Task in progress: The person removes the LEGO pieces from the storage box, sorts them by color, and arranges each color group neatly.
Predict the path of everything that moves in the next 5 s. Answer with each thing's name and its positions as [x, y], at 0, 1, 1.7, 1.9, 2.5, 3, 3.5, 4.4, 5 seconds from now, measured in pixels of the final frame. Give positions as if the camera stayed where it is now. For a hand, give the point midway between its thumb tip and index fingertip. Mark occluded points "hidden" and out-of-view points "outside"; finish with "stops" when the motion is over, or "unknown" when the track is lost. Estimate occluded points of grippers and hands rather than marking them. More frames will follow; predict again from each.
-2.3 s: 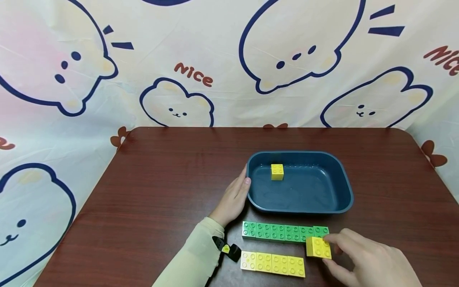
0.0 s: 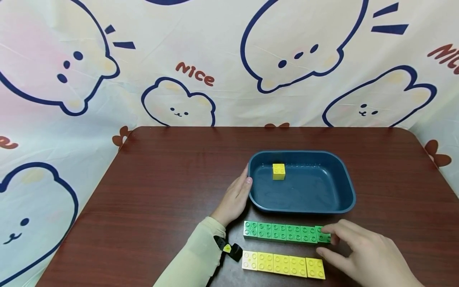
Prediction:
yellow square LEGO brick: [279, 171] [279, 171] [279, 171] [279, 171] [279, 171] [279, 172] [279, 170] [287, 171] [295, 176]
right hand: [313, 245] [300, 199] [286, 182] [283, 179] [275, 171] [276, 173] [275, 170] [285, 171] [293, 176]

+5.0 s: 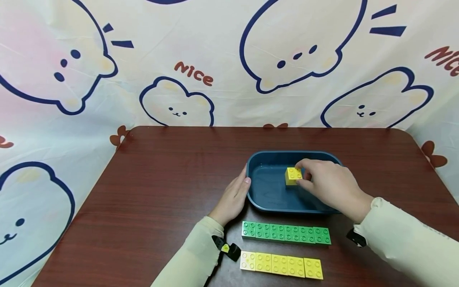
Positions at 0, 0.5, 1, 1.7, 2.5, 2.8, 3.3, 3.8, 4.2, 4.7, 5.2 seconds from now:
yellow square LEGO brick: [293, 176] [300, 180] [309, 186] [319, 204] [332, 234] [334, 243] [335, 256] [334, 264] [332, 268] stops
right hand: [291, 177] [298, 181] [308, 187] [320, 206] [332, 240] [334, 250] [335, 261] [332, 269] [328, 273] stops

